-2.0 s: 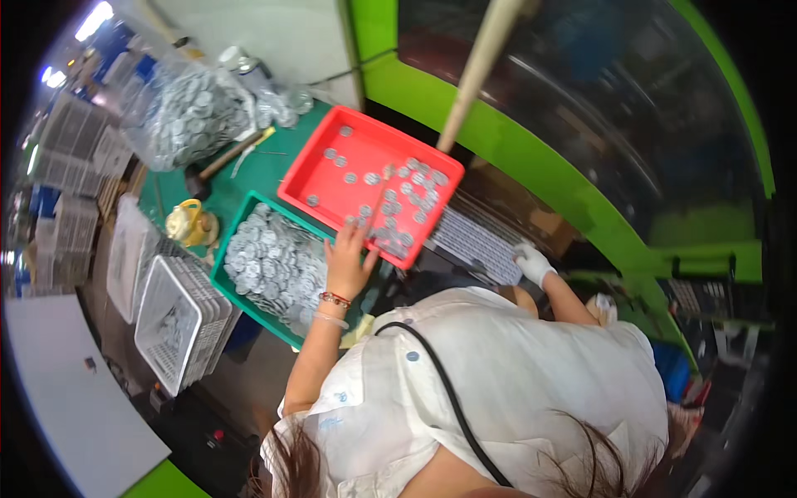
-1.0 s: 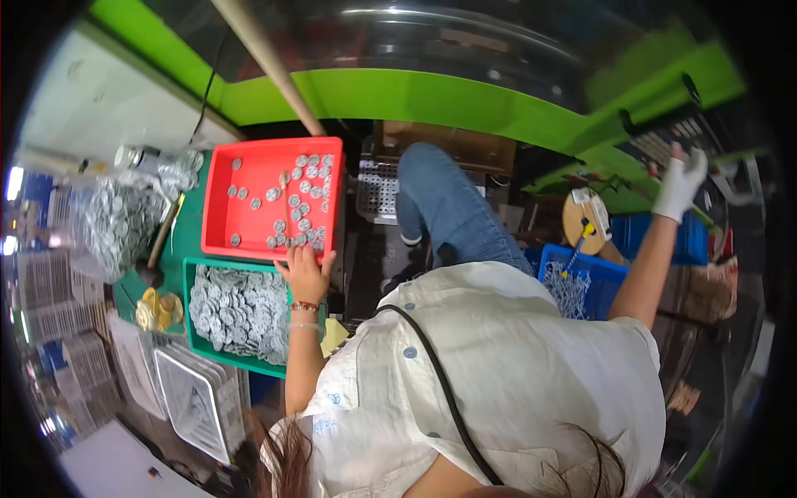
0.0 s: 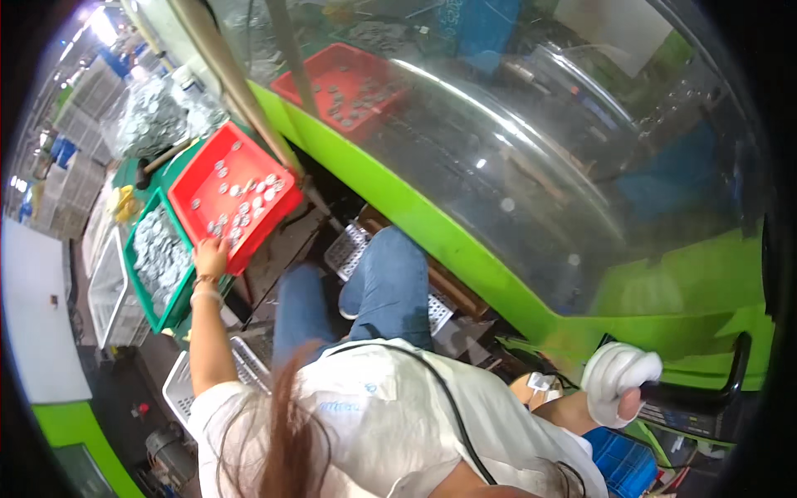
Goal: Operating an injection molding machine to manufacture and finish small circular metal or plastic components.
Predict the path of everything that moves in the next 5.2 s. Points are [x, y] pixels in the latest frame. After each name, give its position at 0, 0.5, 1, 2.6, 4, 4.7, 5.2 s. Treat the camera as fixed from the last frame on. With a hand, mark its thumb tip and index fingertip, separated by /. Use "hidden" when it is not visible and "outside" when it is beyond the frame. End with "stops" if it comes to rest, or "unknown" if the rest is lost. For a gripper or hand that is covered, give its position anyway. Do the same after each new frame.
green sliding safety door with window and black handle: [523, 174] [481, 178] [470, 160] [416, 132] [288, 80] outside outside
handful of small silver discs: hidden hidden [275, 185] [239, 169] [266, 186] [388, 279] [413, 250]
left hand: [226, 241]/[224, 247] [253, 204]/[251, 198] [280, 197]/[276, 194] [228, 153]/[245, 145] [269, 187]/[267, 183] [391, 280]/[393, 281] [423, 259]/[420, 261]
right hand: [634, 401]/[628, 388] [637, 384]/[628, 384] [634, 390]/[625, 390] [645, 371]/[632, 389] [344, 197]/[333, 144] [425, 286]/[425, 269] [430, 249]/[430, 243]

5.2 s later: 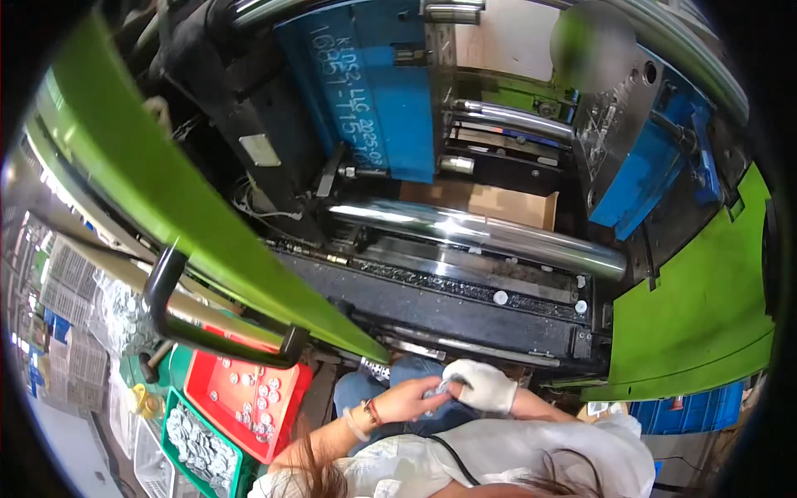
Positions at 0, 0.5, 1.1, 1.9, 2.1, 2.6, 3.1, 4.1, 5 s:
handful of small silver discs: [433, 392] [423, 386] [456, 336] [421, 383] stops
small silver disc: hidden [434, 361] [480, 273] [441, 40] [440, 37] [444, 38] [445, 38] [442, 38] [438, 38]
left hand: [445, 397]/[443, 397] [424, 366]/[434, 366] [447, 306]/[465, 316] [429, 362]/[432, 366] stops
right hand: [448, 387]/[445, 380] [444, 370]/[440, 356] [490, 274]/[484, 246] [442, 46]/[441, 36] stops

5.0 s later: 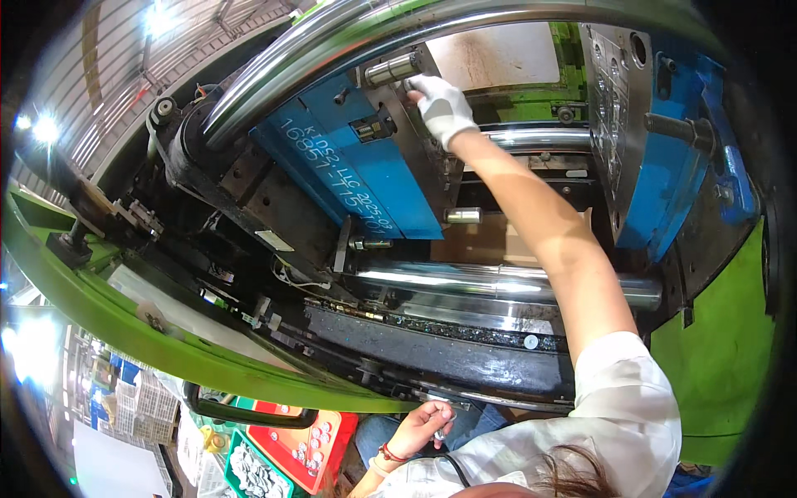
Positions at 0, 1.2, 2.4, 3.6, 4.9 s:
handful of small silver discs: [440, 433] [429, 385] [410, 383] [418, 407] [417, 393]
small silver disc: hidden [422, 361] [393, 311] [423, 109] hidden
left hand: [447, 412]/[451, 417] [426, 367]/[412, 352] [389, 353]/[407, 348] [413, 382]/[421, 380] [401, 364]/[417, 370]
right hand: [415, 96]/[414, 82] [433, 339]/[431, 339] [409, 307]/[387, 292] [425, 118]/[425, 103] [424, 387]/[419, 374]

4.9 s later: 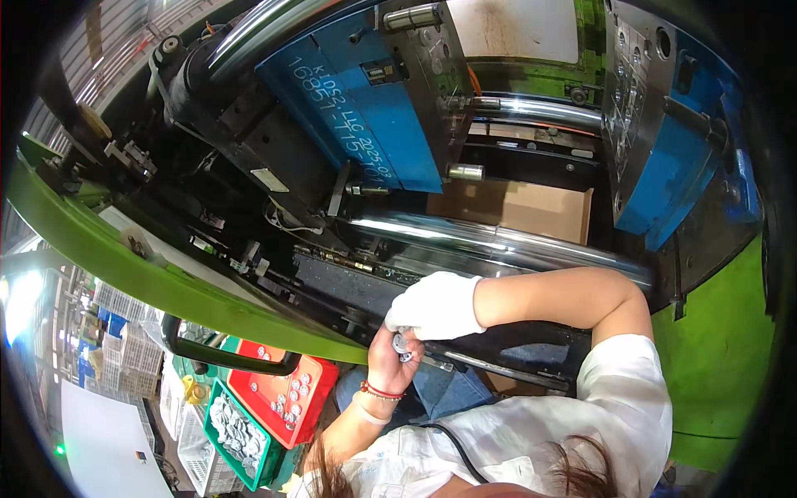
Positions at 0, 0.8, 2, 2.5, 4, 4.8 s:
handful of small silver discs: [402, 347] [405, 348] [354, 400] [354, 401] [401, 392] [390, 372]
small silver disc: hidden [397, 317] [453, 92] [448, 90] hidden hidden
left hand: [388, 315]/[404, 323] [397, 317]/[405, 318] [354, 382]/[363, 387] [355, 381]/[364, 386] [408, 390]/[414, 373] [383, 347]/[397, 343]
right hand: [411, 340]/[407, 327] [404, 316]/[405, 309] [451, 98]/[449, 89] [446, 96]/[447, 86] [402, 220]/[397, 214] [395, 342]/[390, 329]

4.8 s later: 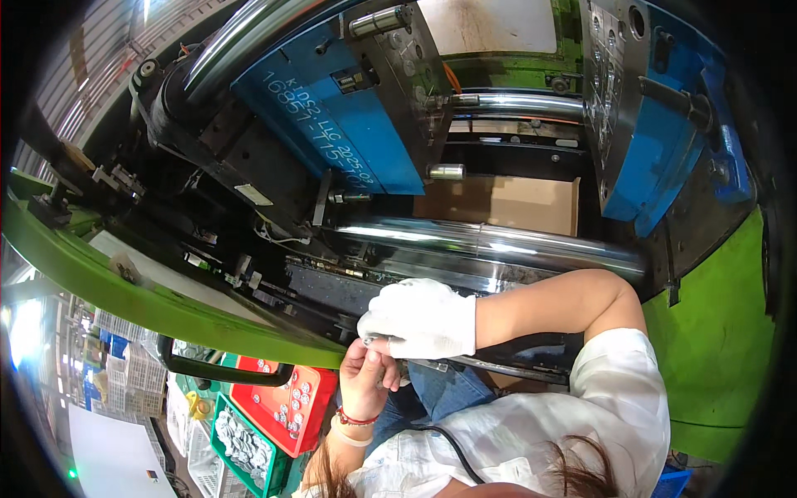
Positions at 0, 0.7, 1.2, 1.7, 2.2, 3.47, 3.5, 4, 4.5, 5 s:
handful of small silver discs: [381, 377] [378, 386] [356, 414] [352, 412] [352, 412] [389, 390] [389, 385] [382, 367] [377, 361] [373, 354]
small silver disc: [371, 340] [356, 239] [439, 74] [436, 75] [432, 73] hidden hidden hidden hidden hidden
small silver disc: hidden hidden hidden hidden hidden hidden hidden [369, 342] [369, 330] [369, 318]
left hand: [373, 353]/[386, 347] [368, 362]/[386, 353] [356, 395]/[364, 393] [354, 391]/[365, 391] [354, 391]/[366, 391] [367, 358]/[402, 357] [357, 352]/[396, 348] [345, 332]/[385, 337] [355, 338]/[376, 321] [361, 321]/[373, 323]
right hand: [383, 348]/[378, 335] [385, 252]/[368, 224] [435, 82]/[437, 69] [434, 82]/[435, 70] [431, 80]/[434, 68] [374, 346]/[369, 336] [379, 355]/[375, 343] [381, 341]/[377, 330] [377, 336]/[356, 325] [383, 328]/[362, 310]

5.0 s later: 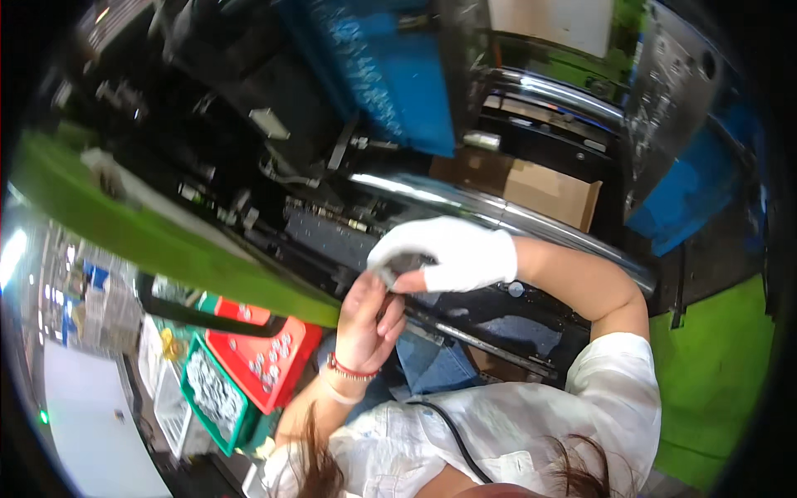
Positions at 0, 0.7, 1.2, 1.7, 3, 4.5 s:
small silver disc: [385, 276] [407, 213] [489, 18] [486, 18] [479, 15] hidden
left hand: [373, 279]/[386, 283] [382, 296]/[403, 281] [344, 352]/[350, 351] [349, 347]/[354, 350] [349, 348]/[355, 350] [374, 280]/[413, 272]
right hand: [403, 290]/[379, 266] [424, 225]/[407, 195] [483, 25]/[488, 15] [482, 26]/[484, 14] [478, 21]/[482, 11] [407, 302]/[410, 291]

